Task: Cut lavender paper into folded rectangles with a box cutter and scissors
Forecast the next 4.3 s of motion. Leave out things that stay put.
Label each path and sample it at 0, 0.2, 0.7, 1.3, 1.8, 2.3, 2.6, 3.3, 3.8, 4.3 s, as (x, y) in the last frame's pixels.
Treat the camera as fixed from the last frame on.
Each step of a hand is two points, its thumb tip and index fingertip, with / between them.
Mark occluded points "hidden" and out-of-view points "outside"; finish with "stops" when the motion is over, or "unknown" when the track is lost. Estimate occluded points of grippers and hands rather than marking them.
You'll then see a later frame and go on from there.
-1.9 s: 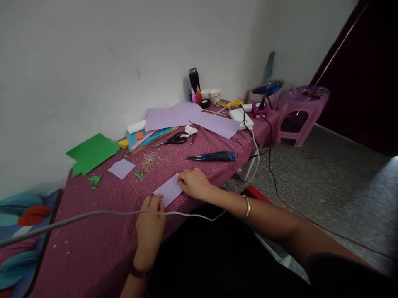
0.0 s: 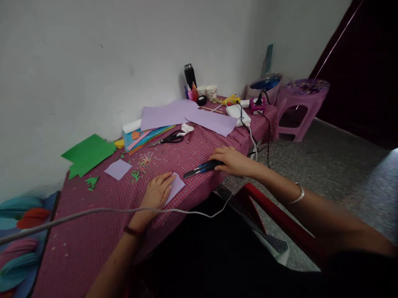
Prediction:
blue and black box cutter: (205, 167) (204, 170) (198, 173) (199, 176) (197, 180) (195, 181) (193, 183) (189, 190) (190, 200) (206, 153)
left hand: (170, 186)/(176, 176) (170, 186)/(174, 175) (170, 186)/(175, 176) (170, 187)/(179, 179) (172, 187)/(179, 179) (173, 186)/(179, 180) (173, 186)/(178, 179) (173, 186)/(179, 179) (173, 186)/(179, 179) (173, 198)/(162, 174)
right hand: (214, 168)/(208, 162) (214, 170)/(208, 164) (203, 175)/(197, 170) (206, 178)/(199, 174) (203, 182)/(196, 177) (200, 184)/(193, 179) (198, 186)/(191, 181) (194, 193)/(187, 188) (197, 198)/(188, 194) (208, 157)/(203, 150)

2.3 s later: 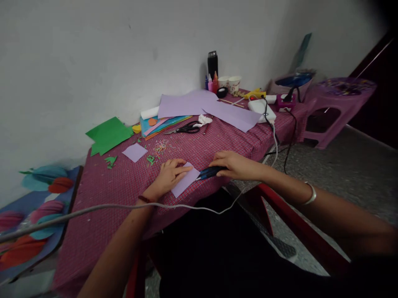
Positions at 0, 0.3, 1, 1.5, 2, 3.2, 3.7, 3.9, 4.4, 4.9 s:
blue and black box cutter: (210, 172) (207, 174) (202, 180) (203, 189) (223, 146) (228, 147) stops
lavender paper piece: (185, 180) (185, 180) (186, 180) (186, 180) (185, 178) hidden (134, 161) (135, 160) (134, 150) (117, 159)
left hand: (186, 174)/(192, 169) (186, 174)/(192, 168) (186, 174)/(192, 169) (187, 174)/(192, 169) (185, 186)/(177, 161) unknown
right hand: (216, 175)/(208, 170) (213, 177)/(206, 172) (208, 183)/(201, 178) (211, 188)/(202, 184) (226, 150)/(221, 143) (195, 159)/(189, 160) stops

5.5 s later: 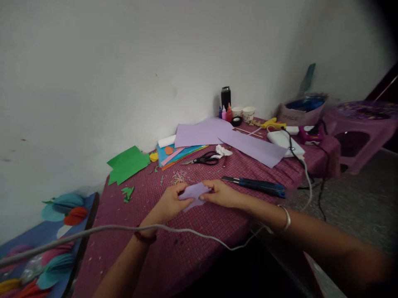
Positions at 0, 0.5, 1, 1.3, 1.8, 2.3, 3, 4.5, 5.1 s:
lavender paper piece: (195, 195) (198, 196) (197, 206) (199, 198) (194, 197) (199, 198) (197, 194) (190, 208) (199, 185)
left hand: (187, 199)/(189, 192) (197, 216)/(190, 185) (191, 213)/(189, 185) (183, 207)/(182, 183) (191, 201)/(191, 194) (199, 205)/(198, 197) (192, 200)/(192, 196) (178, 202)/(196, 197) (155, 219)/(150, 200)
right hand: (201, 199)/(198, 193) (204, 188)/(200, 182) (208, 199)/(200, 186) (207, 193)/(205, 189) (205, 197)/(199, 185) (205, 200)/(200, 192) (205, 193)/(205, 191) (202, 203)/(196, 198) (210, 189)/(211, 189)

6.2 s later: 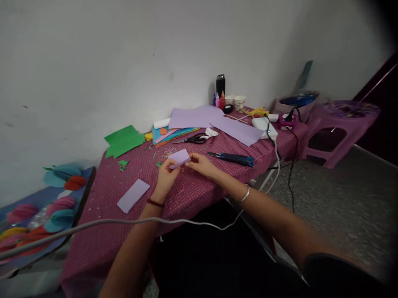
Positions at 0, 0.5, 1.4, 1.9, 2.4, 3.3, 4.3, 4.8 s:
lavender paper piece: (179, 158) (182, 161) (181, 159) (184, 159) (183, 160) (197, 166) stops
lavender paper piece: (133, 195) (133, 195) (133, 195) (133, 195) (133, 195) (133, 195) (118, 173) (185, 164)
left hand: (182, 167)/(179, 165) (184, 167)/(178, 158) (181, 165)/(175, 162) (184, 166)/(183, 167) (187, 169)/(186, 172) (168, 181)/(166, 170) (123, 177)/(125, 176) (184, 176)/(176, 164)
right hand: (185, 165)/(185, 161) (185, 164)/(187, 165) (188, 161)/(193, 163) (186, 165)/(188, 161) (187, 160)/(194, 163) (200, 163)/(195, 155) (202, 158)/(200, 154) (194, 165)/(193, 169)

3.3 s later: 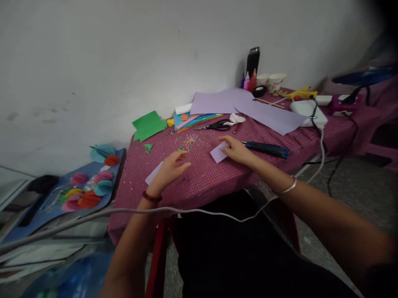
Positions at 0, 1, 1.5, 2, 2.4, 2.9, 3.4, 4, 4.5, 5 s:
lavender paper piece: (154, 174) (149, 151) (227, 139) (205, 159) (204, 157) (216, 165) (226, 164) (223, 153) stops
left hand: (190, 165)/(189, 154) (151, 157)/(152, 156) (208, 161)/(200, 148) (204, 185)/(203, 182) (194, 177)/(180, 170) (208, 180)/(208, 187) (207, 183)/(201, 194) (145, 179)/(142, 174) (154, 183)/(157, 172) (153, 187)/(153, 188)
right hand: (222, 150)/(218, 141) (226, 145)/(224, 140) (221, 149)/(218, 154) (221, 176)/(217, 178) (215, 174)/(219, 168) (210, 181)/(210, 176) (216, 163)/(222, 165) (228, 156)/(225, 154) stops

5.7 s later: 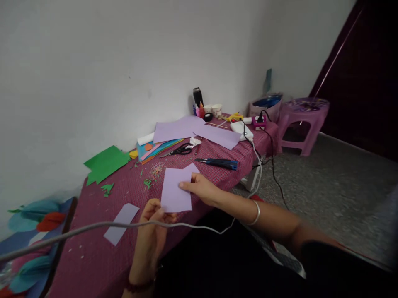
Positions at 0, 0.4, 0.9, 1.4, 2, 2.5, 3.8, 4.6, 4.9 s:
lavender paper square: (177, 190) (176, 204) (160, 195) (167, 202) (164, 200) (167, 213) (185, 181) stops
lavender paper square: (121, 223) (121, 223) (121, 223) (121, 223) (121, 223) (121, 223) (129, 216) (123, 223) (144, 186)
left hand: (166, 212)/(161, 207) (167, 217)/(166, 213) (165, 211)/(161, 211) (163, 210)/(165, 217) (158, 209)/(140, 200) (158, 206)/(156, 225) (129, 229)/(125, 214) (126, 220)/(119, 220) (137, 188)/(139, 186)
right hand: (178, 189)/(175, 185) (175, 199)/(173, 199) (171, 201)/(176, 205) (172, 199)/(172, 183) (169, 208)/(176, 209) (171, 209)/(173, 200) (190, 185)/(188, 185) (191, 184)/(188, 185) (185, 178)/(181, 176)

